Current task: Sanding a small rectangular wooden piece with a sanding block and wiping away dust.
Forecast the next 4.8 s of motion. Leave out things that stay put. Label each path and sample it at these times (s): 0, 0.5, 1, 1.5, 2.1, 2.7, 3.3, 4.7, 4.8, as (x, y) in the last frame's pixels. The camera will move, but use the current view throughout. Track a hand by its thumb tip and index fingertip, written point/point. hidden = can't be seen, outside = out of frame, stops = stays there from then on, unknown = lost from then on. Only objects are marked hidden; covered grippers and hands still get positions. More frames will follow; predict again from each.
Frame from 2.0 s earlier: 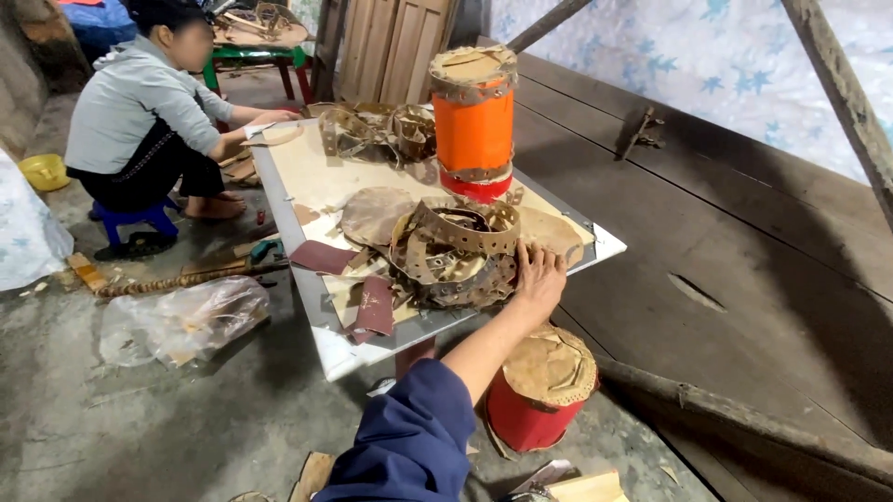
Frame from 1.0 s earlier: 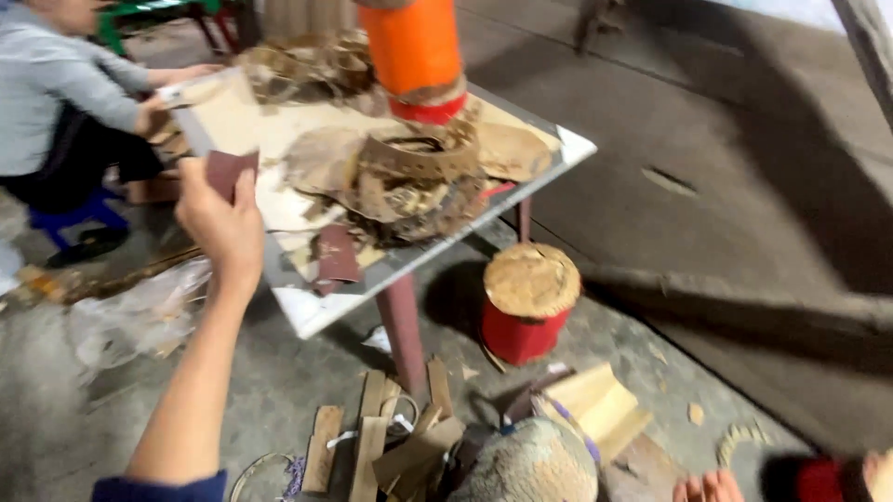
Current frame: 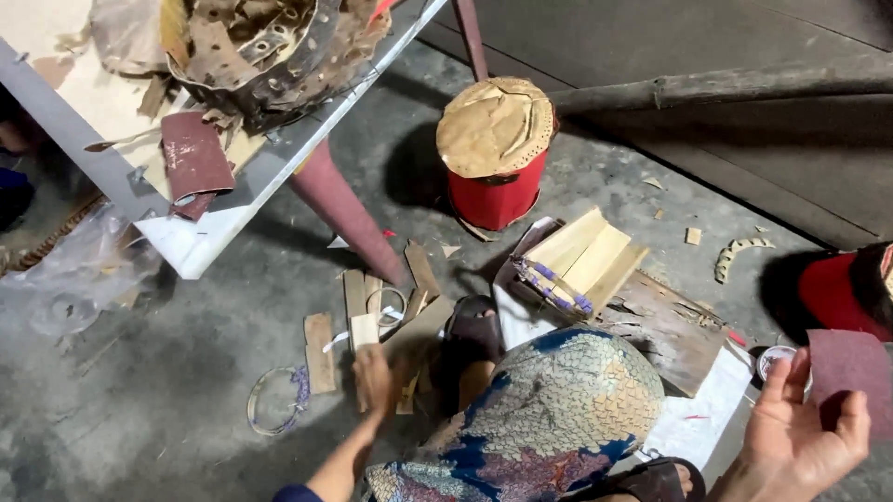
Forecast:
maroon sandpaper with white printed back: (851, 379) (838, 375) (728, 304) (679, 304) (733, 314) (654, 342) (762, 308) (706, 311) (707, 304)
small rectangular wooden slat: (367, 360) (373, 273) (792, 327) (747, 311) (745, 318) (756, 312) (744, 337) (737, 316) (733, 311)
left hand: (408, 354)/(386, 349) (356, 313)/(367, 315) (645, 299)/(669, 367) (639, 294)/(668, 357) (648, 297)/(687, 363) (648, 304)/(676, 365) (655, 316)/(696, 376) (652, 306)/(686, 371) (651, 298)/(693, 353)
right hand: (858, 395)/(847, 380) (846, 394)/(860, 384) (750, 358)/(764, 295) (711, 343)/(703, 294) (774, 337)/(712, 303) (725, 362)/(696, 317) (790, 321)/(763, 284) (751, 334)/(729, 285) (739, 340)/(720, 281)

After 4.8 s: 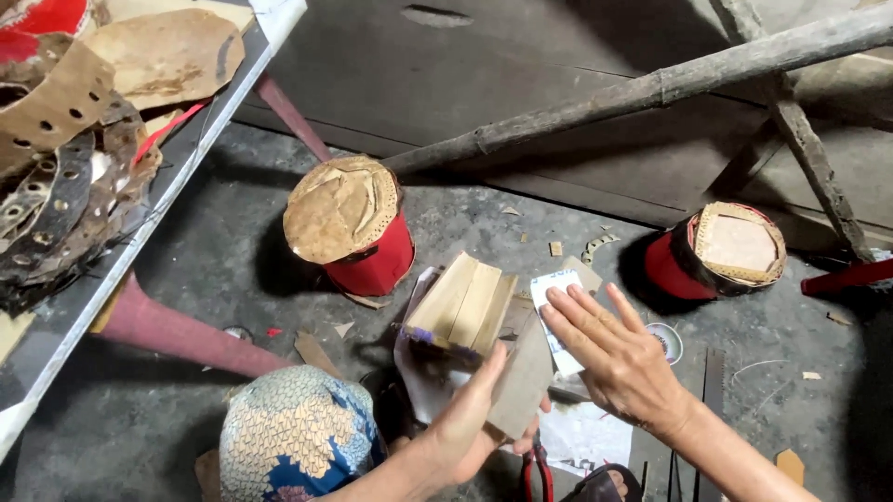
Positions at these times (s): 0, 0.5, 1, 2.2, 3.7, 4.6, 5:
maroon sandpaper with white printed back: (561, 321) (519, 342) (523, 355) (558, 346) (560, 365) (585, 340) (621, 305)
small rectangular wooden slat: (537, 356) (521, 304) (536, 304) (529, 323) (540, 327) (550, 359) (553, 367)
left hand: (501, 341)/(551, 380) (492, 320)/(562, 324) (501, 323)/(550, 321) (509, 332)/(554, 323) (510, 340)/(553, 361) (519, 354)/(560, 394) (521, 357)/(565, 395)
right hand: (576, 360)/(545, 311) (519, 388)/(502, 335) (514, 425)/(523, 350) (572, 349)/(572, 305) (558, 344)/(556, 328) (583, 318)/(575, 303) (611, 302)/(605, 279)

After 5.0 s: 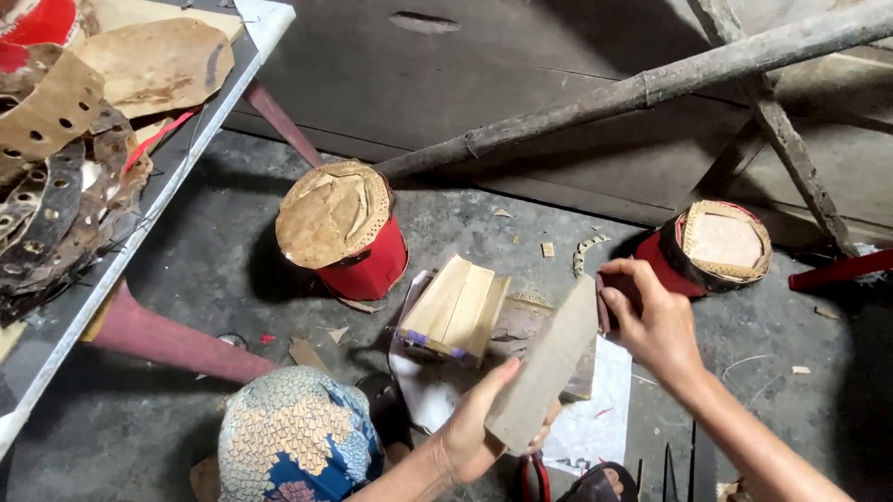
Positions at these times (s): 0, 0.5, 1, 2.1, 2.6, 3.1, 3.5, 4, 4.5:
maroon sandpaper with white printed back: (611, 301) (586, 302) (571, 339) (574, 322) (534, 364) (624, 284) (595, 343) (549, 365) (542, 353)
small rectangular wooden slat: (546, 364) (535, 354) (531, 349) (534, 364) (531, 341) (548, 368) (507, 319) (467, 325) (459, 311)
left hand: (514, 355)/(558, 391) (506, 348)/(552, 379) (498, 343)/(545, 370) (508, 357)/(554, 375) (501, 351)/(542, 367) (506, 361)/(559, 384) (520, 363)/(523, 340) (524, 367)/(506, 324) (515, 354)/(492, 326)
right hand: (602, 298)/(596, 276) (587, 308)/(585, 273) (578, 320)/(579, 279) (573, 317)/(576, 282) (549, 340)/(541, 310) (619, 282)/(629, 247) (590, 320)/(556, 293) (562, 344)/(533, 314) (551, 361)/(566, 354)

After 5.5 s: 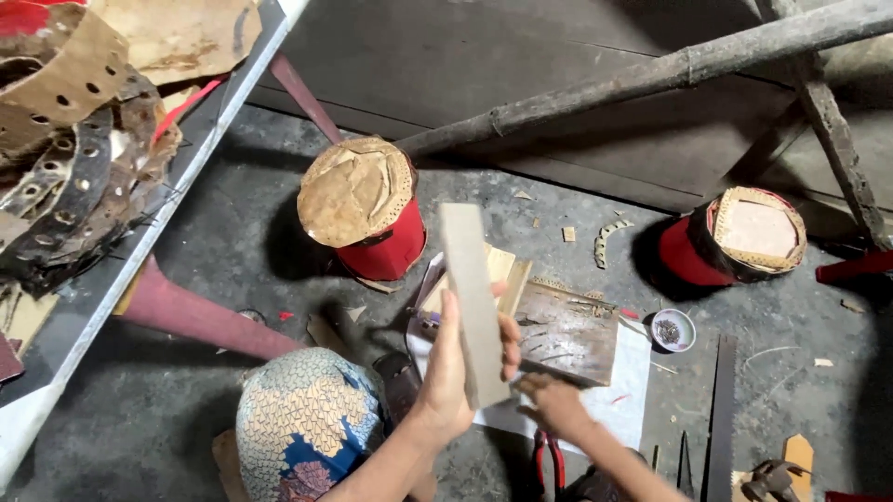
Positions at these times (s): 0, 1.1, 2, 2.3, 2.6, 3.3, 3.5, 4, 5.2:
maroon sandpaper with white printed back: hidden (570, 345) (483, 329) (493, 320) (522, 306) (504, 324) (499, 329) (532, 349) (536, 344)
small rectangular wooden slat: (474, 305) (484, 307) (460, 281) (468, 280) (499, 311) (476, 291) (463, 284) (511, 305) (508, 328)
left hand: (445, 294)/(510, 288) (455, 282)/(508, 268) (441, 269)/(499, 262) (445, 272)/(496, 257) (476, 293)/(528, 292) (487, 296)/(512, 271) (491, 298)/(497, 261) (503, 304)/(536, 289) (493, 305)/(478, 261)
right hand: (518, 409)/(519, 391) (580, 348)/(576, 340) (489, 379)/(481, 346) (490, 375)/(484, 340) (511, 354)/(512, 317) (483, 380)/(485, 342) (536, 377)/(527, 345) (539, 342)/(546, 326) (532, 332)/(537, 335)

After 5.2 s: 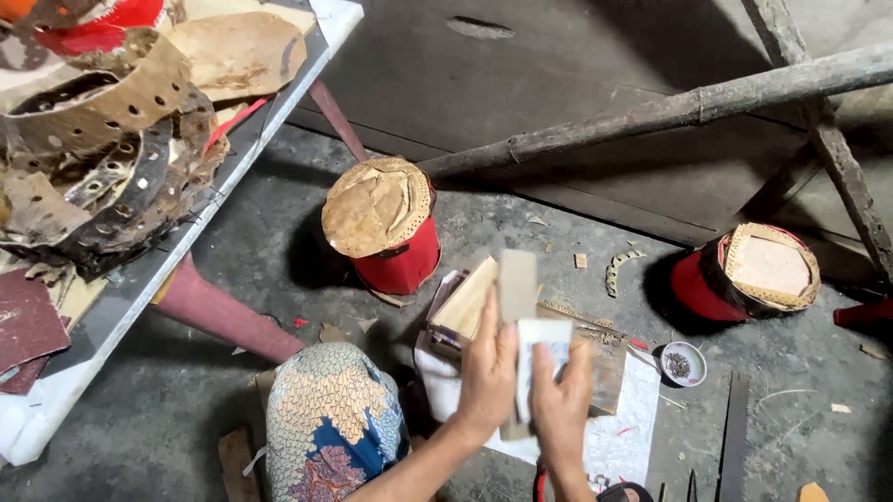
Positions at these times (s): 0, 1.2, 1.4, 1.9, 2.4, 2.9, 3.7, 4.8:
maroon sandpaper with white printed back: (543, 363) (535, 373) (557, 365) (540, 369) (529, 370) (521, 380) (537, 369) (521, 376)
small rectangular wooden slat: (516, 343) (508, 332) (531, 362) (516, 344) (507, 336) (500, 326) (517, 345) (505, 327)
left hand: (503, 320)/(491, 278) (494, 314)/(480, 276) (519, 335)/(517, 295) (507, 326)/(497, 287) (494, 315)/(487, 278) (485, 305)/(477, 271) (502, 320)/(501, 291) (493, 305)/(491, 277)
right hand: (539, 350)/(545, 354) (533, 355)/(538, 373) (551, 344)/(551, 358) (539, 347)/(541, 365) (529, 351)/(531, 371) (521, 358)/(523, 377) (540, 346)/(541, 366) (532, 354)/(534, 374)

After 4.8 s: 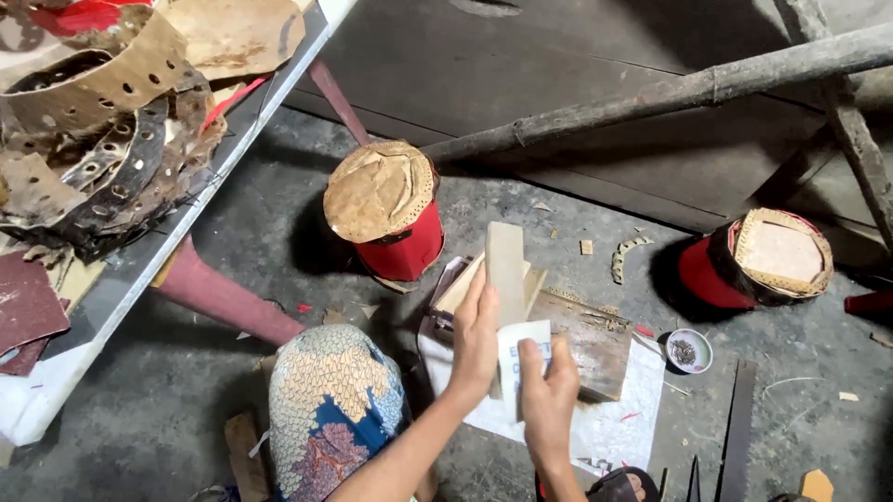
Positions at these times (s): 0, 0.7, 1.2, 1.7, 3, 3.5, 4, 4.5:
maroon sandpaper with white printed back: (523, 363) (637, 335) (590, 342) (577, 335) (551, 321) (548, 313) (552, 309) (557, 309)
small rectangular wooden slat: (507, 312) (514, 347) (535, 371) (530, 380) (522, 376) (519, 375) (517, 367) (522, 365)
left hand: (494, 290)/(493, 263) (495, 298)/(540, 366) (537, 324)/(567, 368) (553, 350)/(559, 347) (545, 350)/(534, 348) (544, 341)/(505, 333) (516, 312)/(541, 315) (534, 326)/(559, 322)
right hand: (534, 340)/(536, 360) (637, 321)/(634, 339) (597, 323)/(612, 317) (594, 324)/(591, 313) (791, 481)/(755, 470) (522, 395)/(540, 321) (545, 345)/(547, 311) (551, 342)/(548, 305)

